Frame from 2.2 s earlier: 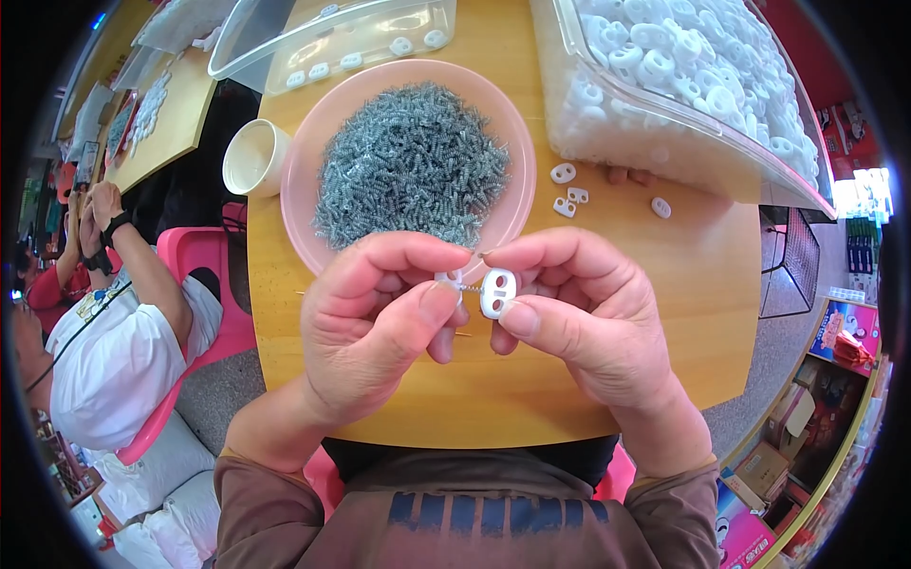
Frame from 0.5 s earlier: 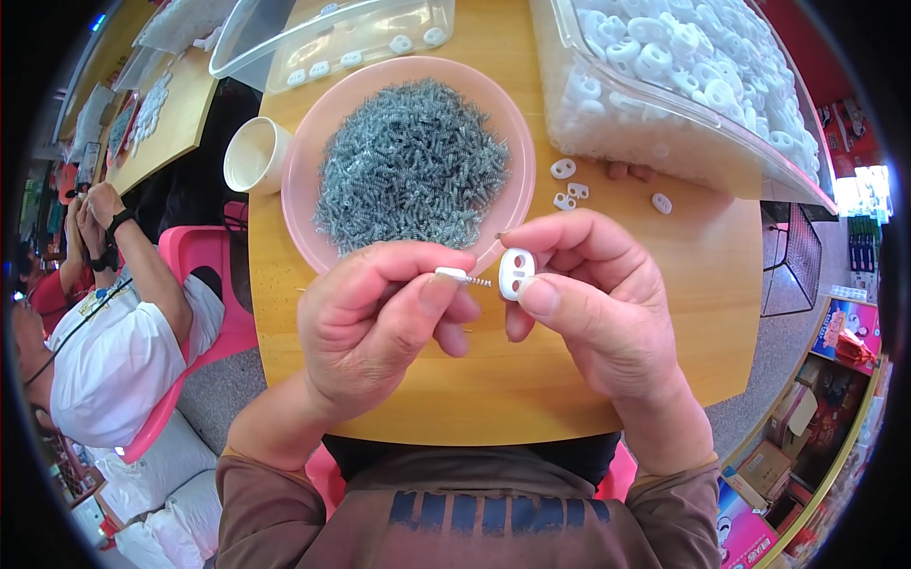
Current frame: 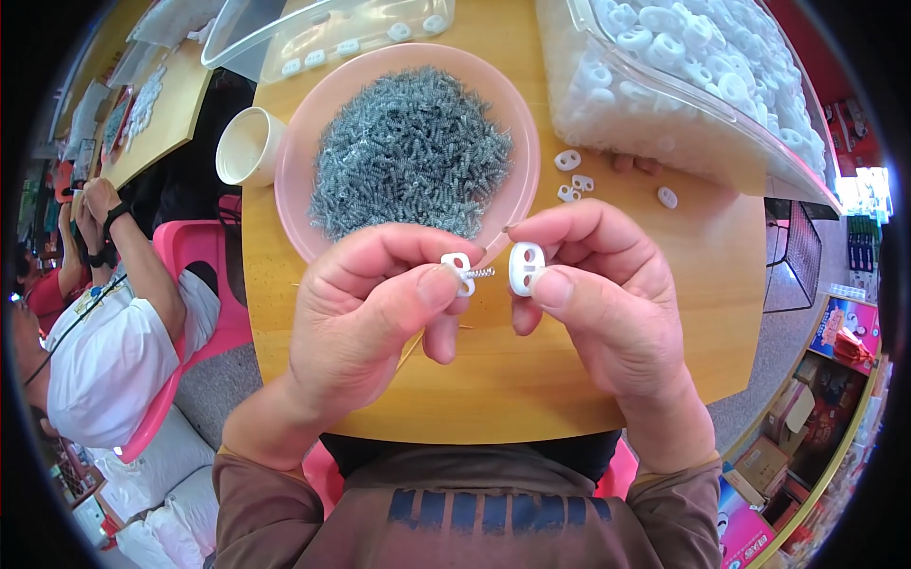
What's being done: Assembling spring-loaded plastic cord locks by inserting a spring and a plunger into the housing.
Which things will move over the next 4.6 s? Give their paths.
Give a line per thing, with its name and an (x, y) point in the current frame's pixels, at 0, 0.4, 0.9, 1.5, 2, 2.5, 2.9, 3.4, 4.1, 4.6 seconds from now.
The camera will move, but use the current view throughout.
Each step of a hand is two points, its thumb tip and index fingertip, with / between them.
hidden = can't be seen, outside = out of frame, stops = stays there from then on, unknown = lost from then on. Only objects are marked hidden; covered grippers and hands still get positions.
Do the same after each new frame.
white oval cord lock housing: (527, 269) (518, 272) (514, 276) (507, 276) (496, 279) (498, 274) (503, 267) (507, 270) (507, 269) (502, 277)
white two-hole plunger: (457, 273) (460, 286) (466, 283) (463, 278) (466, 278) (469, 278) (476, 277) (478, 282) (479, 282) (482, 291)
left hand: (437, 276)/(467, 249) (445, 290)/(465, 255) (453, 285)/(468, 254) (454, 282)/(467, 251) (457, 290)/(469, 253) (459, 289)/(464, 256) (469, 303)/(471, 251) (485, 307)/(479, 246) (476, 303)/(478, 248) (478, 313)/(481, 243)
right hand: (550, 277)/(523, 230) (543, 278)/(515, 235) (537, 279)/(507, 240) (531, 292)/(506, 241) (514, 298)/(494, 241) (521, 286)/(500, 244) (531, 278)/(502, 234) (546, 270)/(503, 235) (538, 275)/(503, 239) (535, 275)/(496, 241)

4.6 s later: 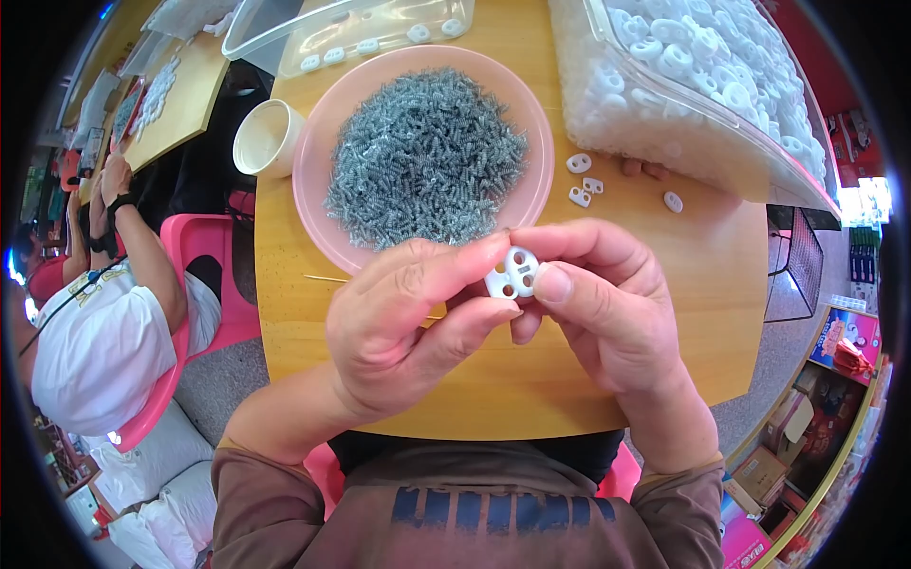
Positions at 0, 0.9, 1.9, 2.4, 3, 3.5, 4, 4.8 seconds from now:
white oval cord lock housing: (521, 272) (517, 296) (524, 297) (523, 313) (523, 321) (527, 327) (525, 352) (522, 344)
white two-hole plunger: (501, 284) (499, 315) (519, 324) (514, 338) (517, 345) (520, 349) (518, 371) (516, 363)
left hand: (496, 306)/(503, 238) (505, 343)/(506, 280) (517, 349)/(521, 257) (514, 361)/(517, 274) (507, 372)/(502, 299) (509, 373)/(509, 304) (512, 384)/(505, 327) (514, 376)/(509, 307)
right hand: (553, 270)/(516, 237) (552, 307)/(509, 266) (565, 305)/(538, 278) (537, 361)/(529, 290) (528, 367)/(520, 297) (527, 368)/(523, 304) (519, 391)/(517, 333) (525, 377)/(519, 314)

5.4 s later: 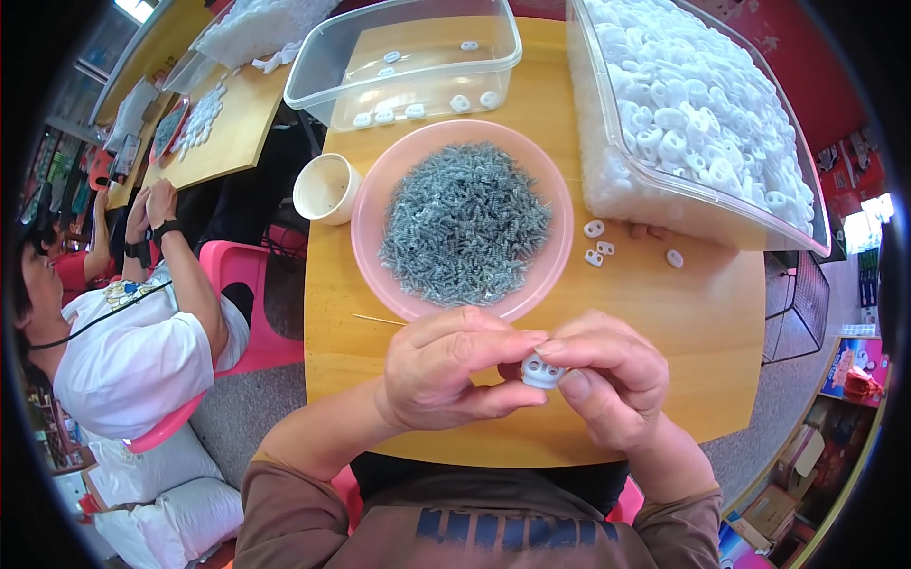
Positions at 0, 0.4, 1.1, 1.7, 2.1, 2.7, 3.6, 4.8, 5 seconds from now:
white oval cord lock housing: (542, 370) (544, 365) (545, 352) (541, 361) (541, 346) (531, 328) (392, 4) hidden hidden
white two-hole plunger: (538, 383) (538, 379) (541, 366) (536, 375) (535, 353) hidden hidden hidden hidden
left hand: (537, 405)/(534, 342) (539, 389)/(546, 331) (533, 377)/(538, 326) (535, 389)/(539, 330) (531, 366)/(541, 319) (511, 333)/(529, 305) (352, 14)/(358, 14) (339, 489)/(342, 484) (442, 402)/(432, 383)
right hand: (560, 378)/(545, 351) (568, 378)/(549, 350) (573, 360)/(550, 331) (565, 372)/(552, 345) (559, 366)/(555, 340) (563, 336)/(545, 319) (585, 271)/(570, 277) (617, 247)/(595, 247) (627, 261)/(601, 259)

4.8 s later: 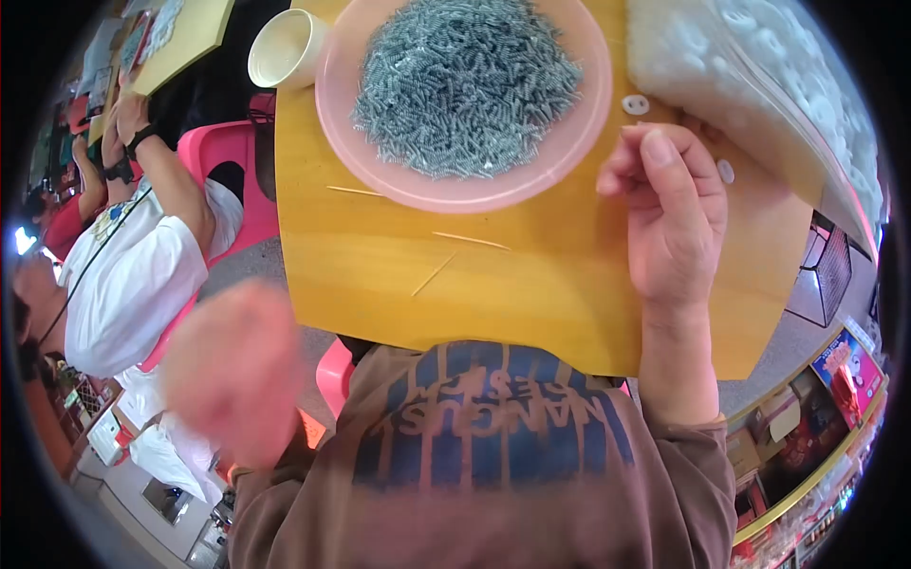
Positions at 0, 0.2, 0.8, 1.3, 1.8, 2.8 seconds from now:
wooden toothpick: (471, 240) (471, 240) (471, 240) (461, 280) (448, 334) hidden
left hand: (281, 447)/(277, 450) (422, 293)/(410, 272) (452, 271)/(454, 258) (478, 303)/(473, 304) (412, 390)/(407, 383) (319, 544)/(343, 546)
right hand: (656, 143)/(626, 134) (670, 169)/(634, 155) (641, 162)/(609, 157) (610, 217)/(586, 205) (474, 419)/(455, 409) (467, 321)/(463, 326)

